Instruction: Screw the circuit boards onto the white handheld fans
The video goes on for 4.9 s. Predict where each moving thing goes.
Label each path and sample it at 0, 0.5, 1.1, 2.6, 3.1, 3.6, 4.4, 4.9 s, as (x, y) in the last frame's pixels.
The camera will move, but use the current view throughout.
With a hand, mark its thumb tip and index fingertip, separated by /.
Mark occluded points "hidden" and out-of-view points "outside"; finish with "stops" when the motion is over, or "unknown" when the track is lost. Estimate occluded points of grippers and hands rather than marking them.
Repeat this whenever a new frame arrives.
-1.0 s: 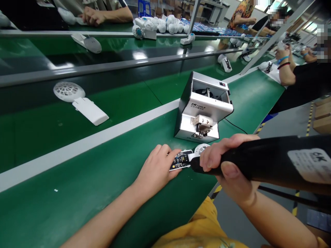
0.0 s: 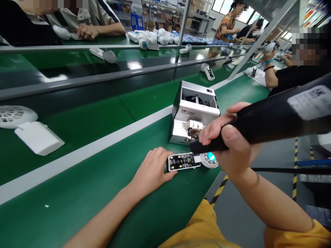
black electric screwdriver: (264, 123) (223, 121) (276, 109) hidden hidden (233, 158) (307, 126) (285, 104)
white handheld fan: (192, 161) (183, 164) (193, 161) (87, 136) (18, 126) stops
white handheld fan: (29, 130) (29, 130) (29, 130) (29, 130) hidden hidden (196, 165) (195, 158)
left hand: (172, 170)/(173, 157) (175, 172)/(172, 158) (172, 169)/(173, 157) (82, 139)/(91, 147) outside outside/(34, 195) (170, 176)/(179, 165) (174, 171)/(177, 158)
right hand: (217, 126)/(227, 114) (178, 138)/(188, 127) (235, 104)/(250, 98) unknown

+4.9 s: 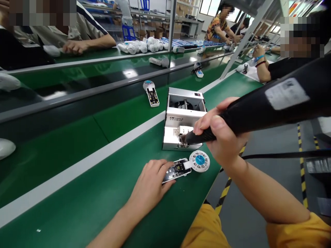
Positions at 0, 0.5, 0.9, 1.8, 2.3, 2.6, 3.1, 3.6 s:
black electric screwdriver: (259, 110) (244, 133) (231, 132) (247, 129) (246, 156) (246, 166) (245, 114) (214, 134)
white handheld fan: (185, 167) (183, 168) (182, 169) (185, 169) (180, 169) (180, 169) (185, 166) (176, 173)
right hand: (210, 114)/(222, 108) (202, 144)/(208, 131) (190, 144)/(199, 136) (207, 138)/(215, 124) (204, 166)/(208, 149) (201, 176)/(205, 154) (206, 120)/(218, 113) (166, 153)/(175, 137)

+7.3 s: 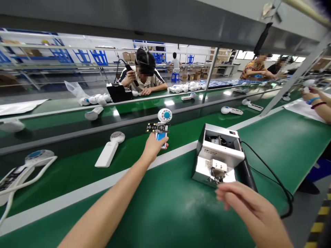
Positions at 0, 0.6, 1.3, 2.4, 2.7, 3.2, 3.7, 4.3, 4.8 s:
white handheld fan: (163, 128) (191, 168) (196, 177) (191, 173) (193, 175) (191, 176) (196, 182) (199, 182) (206, 187)
left hand: (169, 137)/(166, 136) (175, 167)/(178, 155) (177, 173)/(184, 172) unknown
right hand: (227, 193)/(219, 190) (194, 167)/(196, 171) (193, 173)/(193, 177) (194, 178)/(195, 181) (192, 177)/(193, 180) (192, 183)/(193, 187) (208, 194)/(199, 183) (204, 207)/(194, 191) (218, 188)/(215, 158)

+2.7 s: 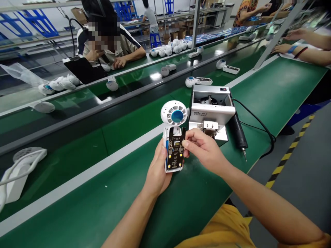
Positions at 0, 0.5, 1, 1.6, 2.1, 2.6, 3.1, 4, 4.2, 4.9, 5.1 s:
white handheld fan: (174, 136) (174, 139) (179, 146) (184, 146) (192, 148) (196, 145) (188, 141) (184, 148) (186, 149) (191, 150) (193, 152)
left hand: (165, 143)/(174, 137) (165, 144)/(172, 136) (183, 173)/(176, 145) (189, 168)/(178, 142) (190, 171)/(182, 144) (186, 163)/(182, 142) (185, 159)/(179, 140) (186, 168)/(180, 146) (187, 168)/(179, 146) (193, 171)/(184, 148) (193, 170)/(185, 148)
right hand: (182, 142)/(184, 144) (183, 147)/(184, 150) (198, 153)/(188, 145) (196, 163)/(185, 153) (207, 145)/(202, 118) (197, 164)/(187, 158) (198, 163)/(185, 158) (193, 164)/(195, 145) (192, 167)/(191, 151) (189, 162)/(184, 146) (187, 156)/(184, 144)

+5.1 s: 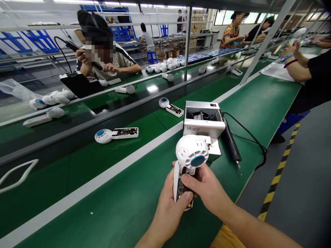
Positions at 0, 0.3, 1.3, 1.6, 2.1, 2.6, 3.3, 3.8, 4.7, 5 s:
black electric screwdriver: (231, 142) (231, 142) (231, 142) (231, 142) (231, 142) (231, 142) (234, 145) (267, 159) (284, 131) (270, 122)
white handheld fan: (188, 169) (188, 171) (182, 165) (183, 161) (176, 160) (174, 161) (170, 191) (173, 185) (203, 172) (203, 173)
left hand: (188, 190)/(181, 164) (189, 188)/(184, 166) (190, 180)/(178, 163) (189, 186)/(178, 162) (184, 183)/(177, 161) (181, 188)/(171, 165) (151, 193)/(158, 187) (160, 201)/(162, 182) (188, 180)/(193, 173) (188, 181)/(193, 174)
right hand: (181, 175)/(178, 160) (176, 173)/(178, 160) (182, 163)/(180, 159) (183, 158)/(179, 151) (183, 185)/(177, 163) (179, 186)/(175, 166) (224, 137)/(229, 137) (243, 167)/(252, 152) (248, 127)/(261, 117) (228, 121)/(240, 116)

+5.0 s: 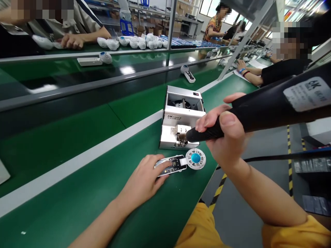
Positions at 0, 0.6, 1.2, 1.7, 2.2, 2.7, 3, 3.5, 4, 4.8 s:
black electric screwdriver: (261, 110) (244, 130) (224, 125) (252, 119) (252, 152) (239, 158) (256, 122) (223, 138) (183, 124) (249, 110)
left hand: (165, 173)/(170, 165) (166, 173)/(171, 165) (166, 174)/(170, 165) (166, 174)/(171, 165) (166, 173)/(171, 164) (167, 175)/(172, 165) (160, 175)/(160, 155) (162, 176)/(161, 153) (165, 177)/(161, 152) (162, 176)/(162, 155)
right hand: (217, 108)/(227, 104) (205, 140)/(207, 129) (186, 140)/(191, 130) (216, 118)/(225, 107) (212, 161)/(212, 144) (199, 171)/(200, 149) (222, 120)/(231, 112) (180, 152)/(178, 150) (142, 148)/(155, 135) (202, 122)/(210, 115)

